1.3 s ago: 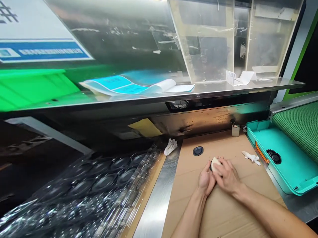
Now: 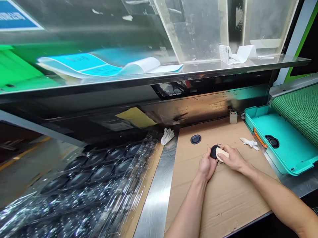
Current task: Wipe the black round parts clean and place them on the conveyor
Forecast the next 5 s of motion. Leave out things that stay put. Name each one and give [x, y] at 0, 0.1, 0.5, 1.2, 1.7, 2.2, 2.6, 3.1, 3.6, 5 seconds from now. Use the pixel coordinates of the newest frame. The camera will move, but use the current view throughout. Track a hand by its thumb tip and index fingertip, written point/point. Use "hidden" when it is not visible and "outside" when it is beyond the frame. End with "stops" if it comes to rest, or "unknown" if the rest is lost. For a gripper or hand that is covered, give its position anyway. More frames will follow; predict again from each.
black round part: [215, 152] [216, 153] [217, 153] [213, 152] [213, 152] [213, 151] [214, 150] [212, 150] [216, 153] [216, 158]
beige half-round sponge: [222, 154] [220, 154] [221, 152] [232, 145] stops
small white cloth: [249, 143] [249, 143] [249, 143] [249, 143] [241, 137] [233, 110] [236, 106] [228, 130] [220, 148] [228, 159]
left hand: [210, 147]/[217, 144] [212, 147]/[218, 145] [214, 147]/[219, 146] [207, 148]/[214, 144] [209, 148]/[214, 143] [209, 147]/[213, 143] [208, 146]/[213, 144] [206, 145]/[212, 142] [212, 147]/[218, 146] [208, 147]/[222, 156]
right hand: [219, 156]/[218, 152] [218, 154]/[218, 152] [221, 153]/[221, 150] [232, 142]/[234, 143] [241, 138]/[241, 135] [236, 109]/[236, 109] [236, 108]/[235, 108] [227, 130]/[227, 127] [218, 149]/[215, 145] [219, 151]/[220, 153]

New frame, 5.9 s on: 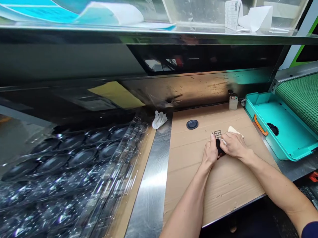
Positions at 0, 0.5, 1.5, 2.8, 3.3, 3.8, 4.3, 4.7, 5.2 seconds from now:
black round part: [220, 147] [221, 148] [206, 142] [210, 138] [212, 139] [214, 139] [215, 139] [210, 139] [222, 142]
beige half-round sponge: [234, 131] [234, 131] [234, 131] [223, 136] [221, 140] [221, 135] [221, 136] [227, 135] [228, 134]
small white cloth: [223, 140] [227, 137] [233, 130] [250, 134] stops
left hand: [213, 134]/[222, 151] [214, 135]/[222, 151] [192, 135]/[212, 135] [204, 134]/[211, 130] [207, 134]/[214, 132] [208, 134]/[215, 132] [210, 135]/[218, 130] [203, 134]/[211, 132] [230, 145]/[213, 127]
right hand: [222, 141]/[222, 141] [222, 141]/[222, 141] [232, 131]/[234, 127] [220, 140]/[221, 128] [219, 142]/[215, 135] [218, 138]/[219, 131] [217, 140]/[220, 134] [224, 135]/[226, 129] [225, 134]/[228, 128]

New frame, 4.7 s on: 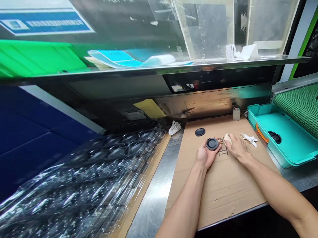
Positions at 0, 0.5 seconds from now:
black round part: [213, 143] [221, 143]
left hand: [207, 139]/[213, 137] [229, 147]/[213, 129]

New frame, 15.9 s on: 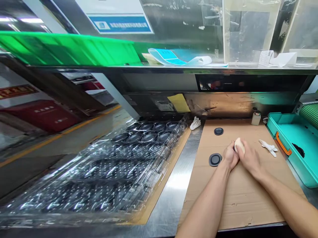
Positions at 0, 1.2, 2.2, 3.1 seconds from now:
beige half-round sponge: [239, 145] [247, 149] [247, 145] [246, 146]
left hand: [234, 139]/[241, 139] [236, 139]/[241, 140] [226, 138]/[239, 139] [236, 139]/[247, 147]
right hand: [240, 144]/[243, 138] [244, 149]/[241, 147] [247, 143]/[248, 140] [244, 145]/[242, 146]

